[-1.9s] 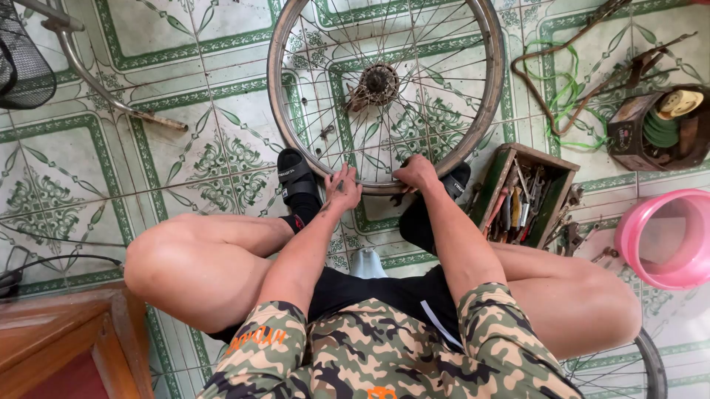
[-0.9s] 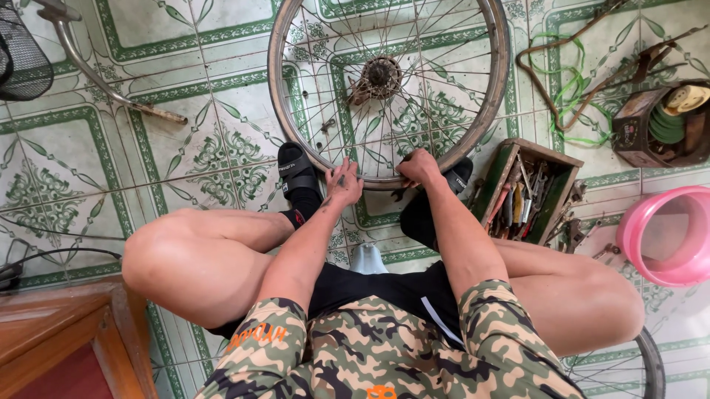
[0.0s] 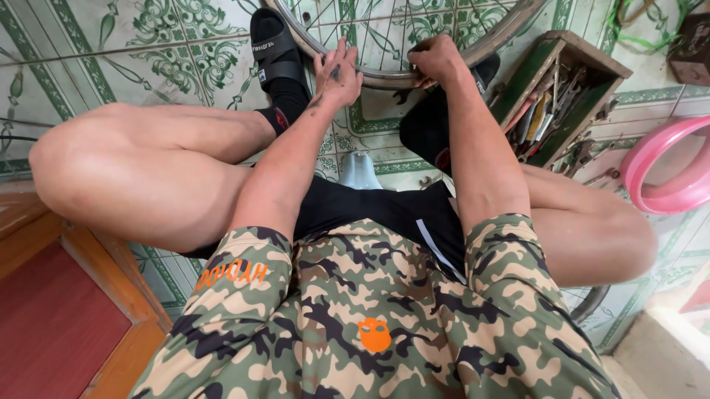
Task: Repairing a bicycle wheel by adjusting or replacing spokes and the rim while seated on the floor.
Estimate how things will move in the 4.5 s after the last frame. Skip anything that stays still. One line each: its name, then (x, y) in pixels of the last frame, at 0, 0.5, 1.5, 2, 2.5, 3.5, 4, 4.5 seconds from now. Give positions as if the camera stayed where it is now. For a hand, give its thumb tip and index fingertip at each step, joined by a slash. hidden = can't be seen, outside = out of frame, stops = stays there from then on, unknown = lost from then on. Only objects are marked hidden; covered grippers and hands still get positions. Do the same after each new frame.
bicycle wheel with worn tan tire and sprocket hub: (394, 22) (393, 24) outside outside outside (402, 28) (395, 24) (392, 28)
left hand: (359, 76)/(353, 52) (359, 78)/(353, 55) (350, 84)/(340, 57) (340, 88)/(331, 60) (361, 66)/(354, 40) (366, 69)/(361, 45) (364, 69)/(358, 42) (361, 67)/(353, 40)
right hand: (410, 56)/(409, 58) (409, 41)/(415, 38) (453, 49)/(453, 48) outside (553, 27)/(564, 24) (413, 49)/(417, 48) (409, 47)/(414, 49) (407, 44)/(410, 45)

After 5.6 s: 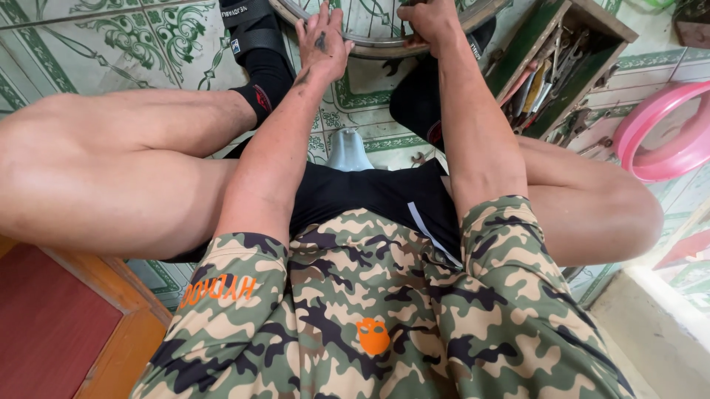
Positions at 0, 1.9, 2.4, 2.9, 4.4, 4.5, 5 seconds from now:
bicycle wheel with worn tan tire and sprocket hub: (379, 13) outside outside outside outside outside outside
small dark scouring pad: (409, 4) hidden hidden (437, 28) (417, 15) (418, 15) (414, 24)
left hand: (350, 43)/(339, 10) (337, 45)/(315, 11) (363, 40)/(345, 12) (372, 56)/(364, 30) (363, 59)/(352, 35) stops

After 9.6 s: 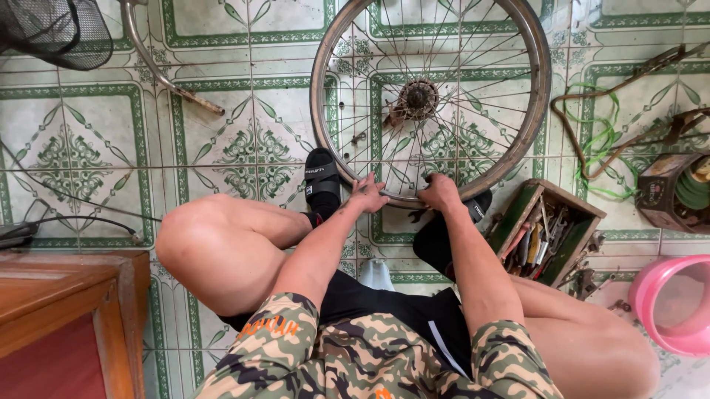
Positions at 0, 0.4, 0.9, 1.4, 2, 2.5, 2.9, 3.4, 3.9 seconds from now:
bicycle wheel with worn tan tire and sprocket hub: (422, 99) (421, 94) (421, 95) (424, 89) (417, 117) (415, 158) (414, 154) (418, 145) (419, 95)

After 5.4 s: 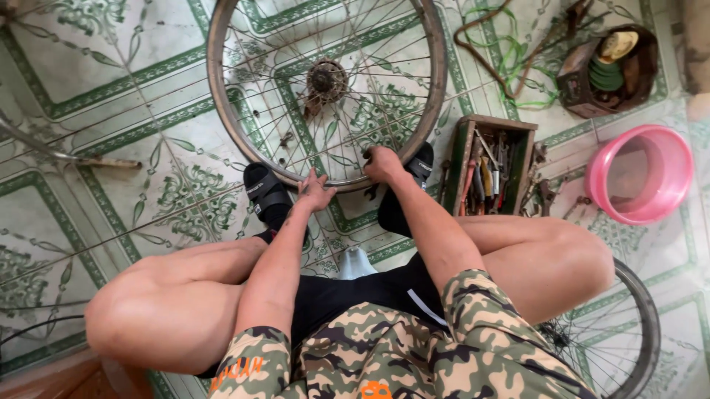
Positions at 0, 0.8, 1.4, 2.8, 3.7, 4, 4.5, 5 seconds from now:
bicycle wheel with worn tan tire and sprocket hub: (327, 80) (325, 80) (326, 80) (342, 147) (342, 148) (343, 147) (342, 150) (343, 153)

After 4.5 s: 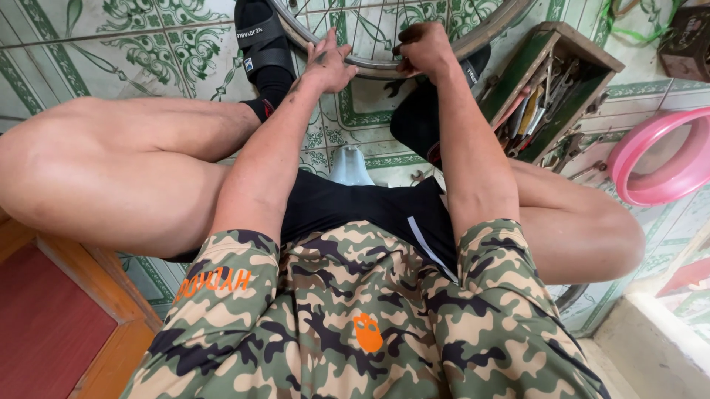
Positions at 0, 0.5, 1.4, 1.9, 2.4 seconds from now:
bicycle wheel with worn tan tire and sprocket hub: (386, 19) (386, 23) outside outside outside
left hand: (356, 68)/(347, 45) (355, 70)/(348, 47) (351, 83)/(346, 47) (324, 63)/(318, 32) (345, 45)/(344, 29)
right hand: (402, 47)/(401, 36) (401, 44)/(401, 37) (531, 31)/(542, 31) unknown

